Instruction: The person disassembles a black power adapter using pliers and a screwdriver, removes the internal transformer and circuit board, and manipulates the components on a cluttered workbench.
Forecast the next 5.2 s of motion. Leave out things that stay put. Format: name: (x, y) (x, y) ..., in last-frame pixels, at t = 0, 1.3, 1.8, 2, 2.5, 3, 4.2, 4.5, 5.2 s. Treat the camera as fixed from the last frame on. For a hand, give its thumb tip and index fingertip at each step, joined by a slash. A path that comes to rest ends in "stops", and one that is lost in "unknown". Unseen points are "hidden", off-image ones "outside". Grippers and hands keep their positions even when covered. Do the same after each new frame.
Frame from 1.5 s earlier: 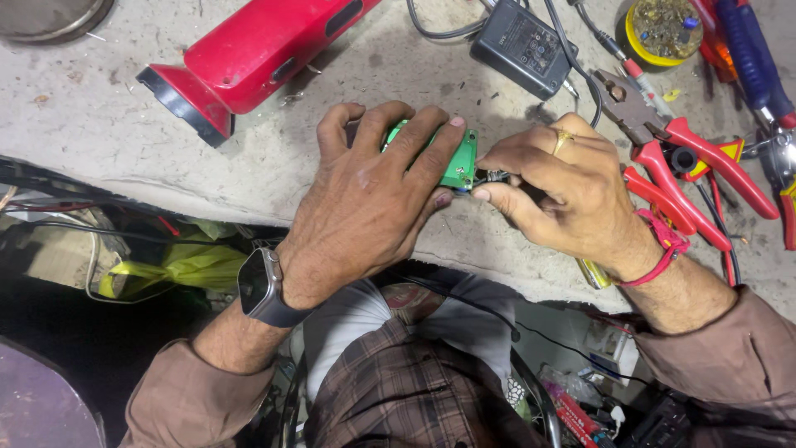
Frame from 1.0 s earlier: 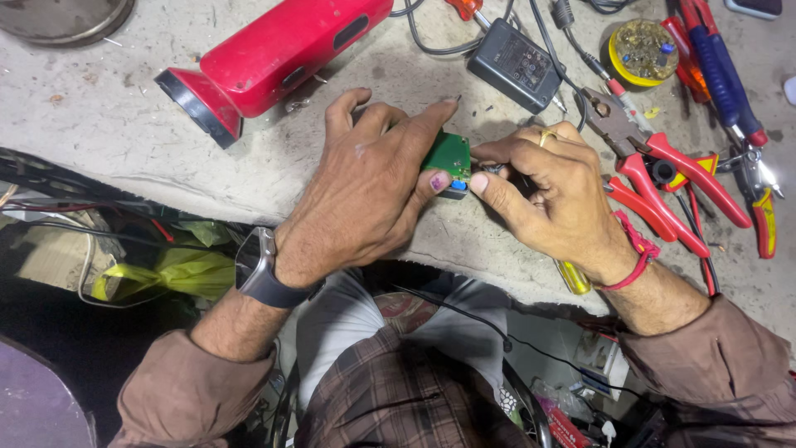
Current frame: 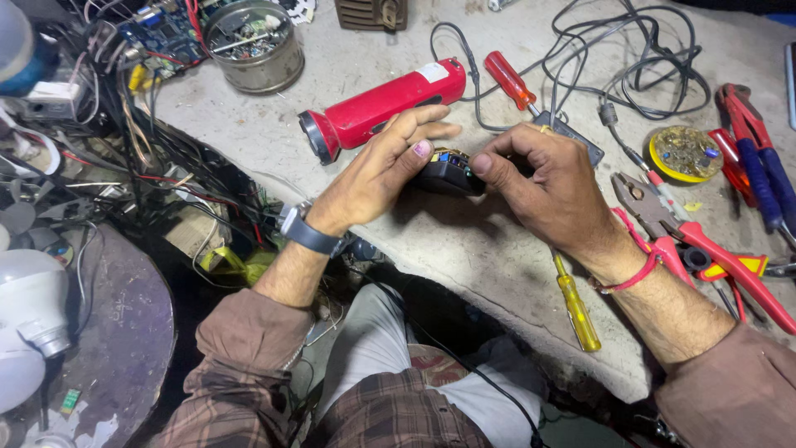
black adapter half with green circuit board: (445, 172) (443, 191) (455, 210) (457, 211) (451, 209) (444, 206) (446, 204) (448, 203) (458, 200)
left hand: (426, 147)/(443, 109) (453, 212)/(435, 161) (465, 229)/(436, 160) (469, 230)/(435, 149) (462, 233)/(427, 151) (446, 227)/(411, 142) (442, 224)/(432, 178) (444, 223)/(432, 178) (453, 224)/(445, 176)
right hand: (474, 163)/(481, 166) (465, 192)/(468, 174) (467, 207)/(470, 189) (476, 202)/(474, 185) (475, 224)/(475, 199) (469, 215)/(465, 196) (473, 216)/(480, 193) (480, 207)/(482, 182) (476, 208)/(480, 177)

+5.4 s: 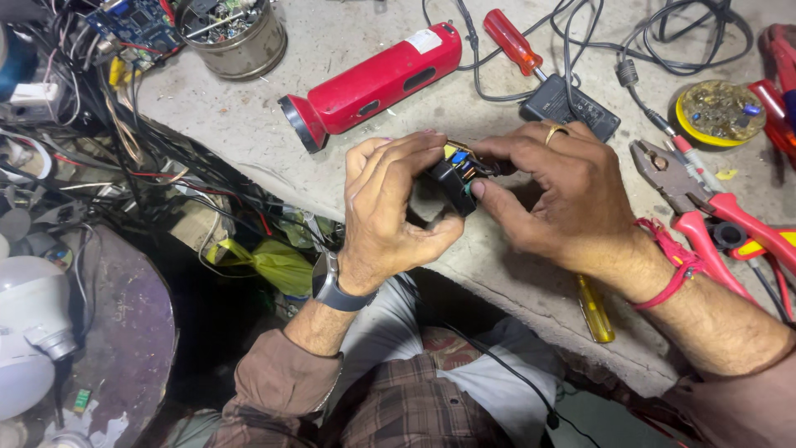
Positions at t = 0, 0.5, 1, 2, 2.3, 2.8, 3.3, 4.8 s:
black adapter half with green circuit board: (456, 178) (459, 175) (450, 176) (452, 183) (452, 186) (443, 199) (436, 196) (455, 191)
left hand: (449, 208)/(434, 153) (456, 212)/(440, 156) (448, 211)/(423, 152) (455, 207)/(435, 157) (451, 210)/(438, 162) (471, 236)/(441, 152) (457, 238)/(432, 169) (468, 221)/(452, 150)
right hand: (481, 191)/(479, 150) (483, 171)/(487, 150) (488, 183)/(486, 151) (477, 199)/(476, 175) (491, 217)/(470, 188) (483, 225)/(462, 201) (482, 231)/(468, 205) (486, 207)/(489, 188)

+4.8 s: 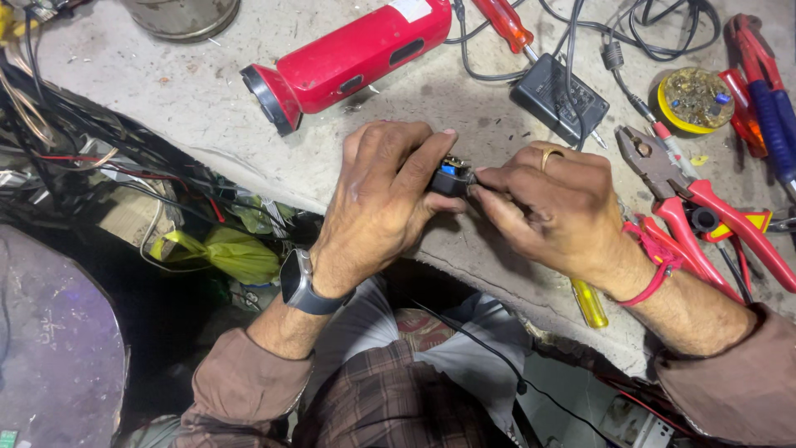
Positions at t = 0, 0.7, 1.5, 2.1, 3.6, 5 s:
black adapter half with green circuit board: (449, 177) (443, 176) (442, 171) (440, 151) (488, 140) (491, 138)
yellow-handled screwdriver: (588, 302) (588, 302) (588, 302) (588, 302) (588, 302) (614, 166)
left hand: (462, 209)/(449, 132) (454, 202)/(438, 145) (408, 187)/(423, 150) (416, 177)/(435, 155) (498, 144)/(504, 89) (510, 168)/(515, 101)
right hand: (480, 194)/(484, 174) (471, 197)/(472, 174) (461, 187)/(458, 146) (520, 142)/(484, 93) (519, 134)/(511, 94) (622, 196)/(628, 181)

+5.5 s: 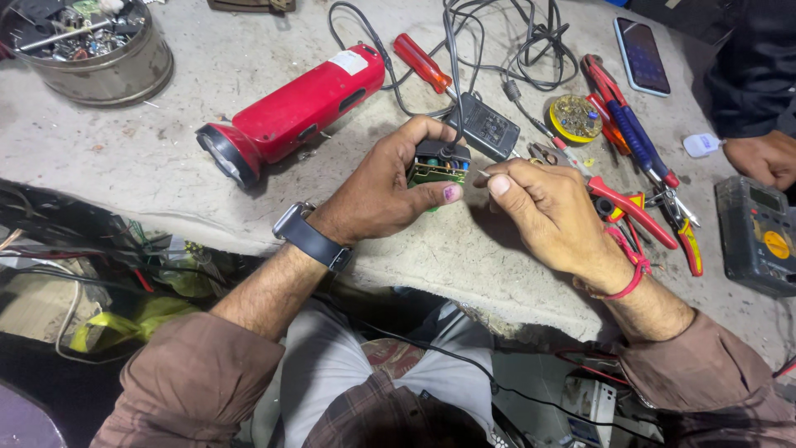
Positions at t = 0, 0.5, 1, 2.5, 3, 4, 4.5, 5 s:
yellow-handled screwdriver: (486, 175) (473, 173) (470, 172) (494, 160) (487, 155) (458, 139) (453, 136) (452, 140)
left hand: (461, 194)/(459, 143) (470, 197)/(461, 142) (470, 194)/(462, 143) (470, 200)/(457, 122) (464, 196)/(454, 130) (455, 184)/(440, 127) (458, 176)/(441, 122) (458, 175)/(432, 127)
right hand: (495, 180)/(486, 182) (486, 177)/(481, 184) (482, 177)/(488, 189) (480, 179)/(482, 169) (477, 178)/(481, 170) (466, 170)/(493, 175) (458, 163)/(478, 174) (460, 163)/(466, 181)

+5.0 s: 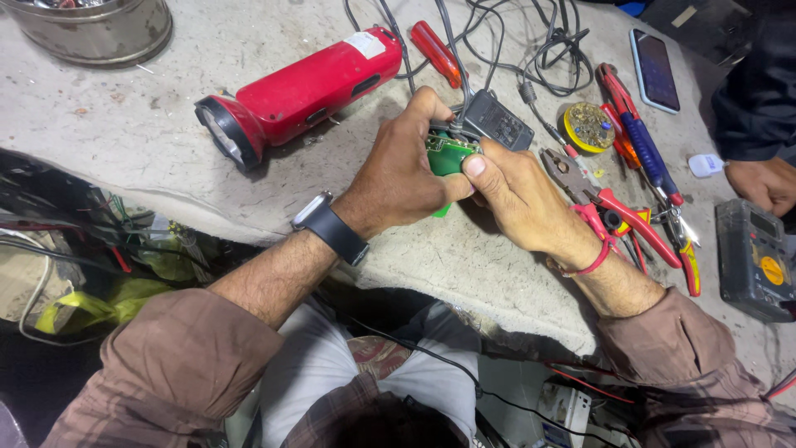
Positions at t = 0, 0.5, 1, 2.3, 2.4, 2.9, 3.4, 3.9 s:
black adapter half with green circuit board: (450, 154) (450, 158) (448, 161) (458, 189) (457, 188) (455, 166) (454, 143) (453, 144)
yellow-handled screwdriver: (473, 138) (522, 171) (523, 175) hidden hidden hidden (519, 155) (510, 174)
left hand: (468, 176)/(447, 123) (469, 174)/(451, 133) (469, 170)/(448, 140) (457, 189)/(459, 168) (452, 190)/(457, 170) (458, 178)/(453, 146) (481, 169)/(458, 114) (477, 165)/(450, 118)
right hand: (473, 163)/(475, 182) (467, 176)/(481, 136) (463, 180)/(479, 142) (488, 206)/(482, 210) (487, 206)/(480, 210) (499, 178)/(479, 188) (490, 140)/(478, 118) (485, 133)/(473, 117)

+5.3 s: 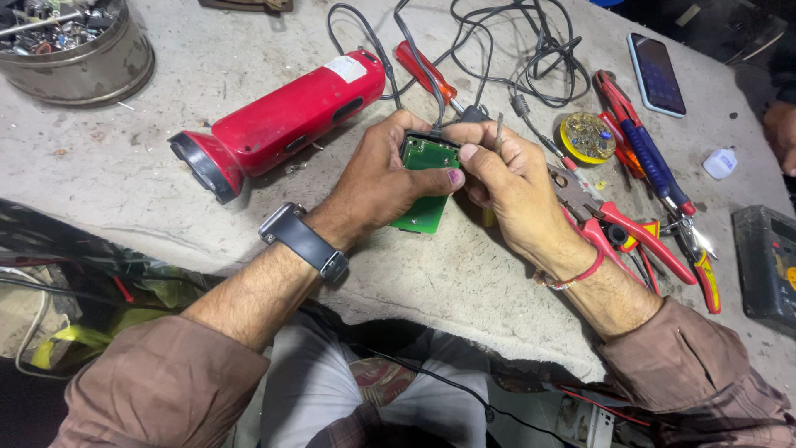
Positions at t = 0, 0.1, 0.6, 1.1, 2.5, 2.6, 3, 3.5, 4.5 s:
black adapter half with green circuit board: (427, 178) (427, 179) (429, 182) (428, 175) (447, 162) (445, 163) (434, 167) (406, 195) (404, 198)
black adapter cover with plug pins: (473, 117) (473, 117) (473, 117) (473, 117) (473, 117) (473, 117) (473, 117) (480, 138) (450, 187)
yellow-handled screwdriver: (490, 199) (490, 202) (503, 202) (509, 209) (589, 260) stops
left hand: (461, 176)/(442, 142) (455, 181)/(439, 144) (455, 187)/(435, 150) (456, 182)/(434, 139) (459, 114)/(440, 122) (459, 117)/(451, 125) (447, 142)/(443, 155) (433, 189)/(424, 172) (412, 198)/(354, 105)
right hand: (466, 150)/(448, 139) (472, 147)/(451, 139) (494, 146)/(478, 133) (499, 145)/(472, 157) (466, 154)/(466, 156) (463, 156)/(467, 158) (453, 183)/(473, 174) (474, 176)/(499, 115) (467, 235)/(436, 153)

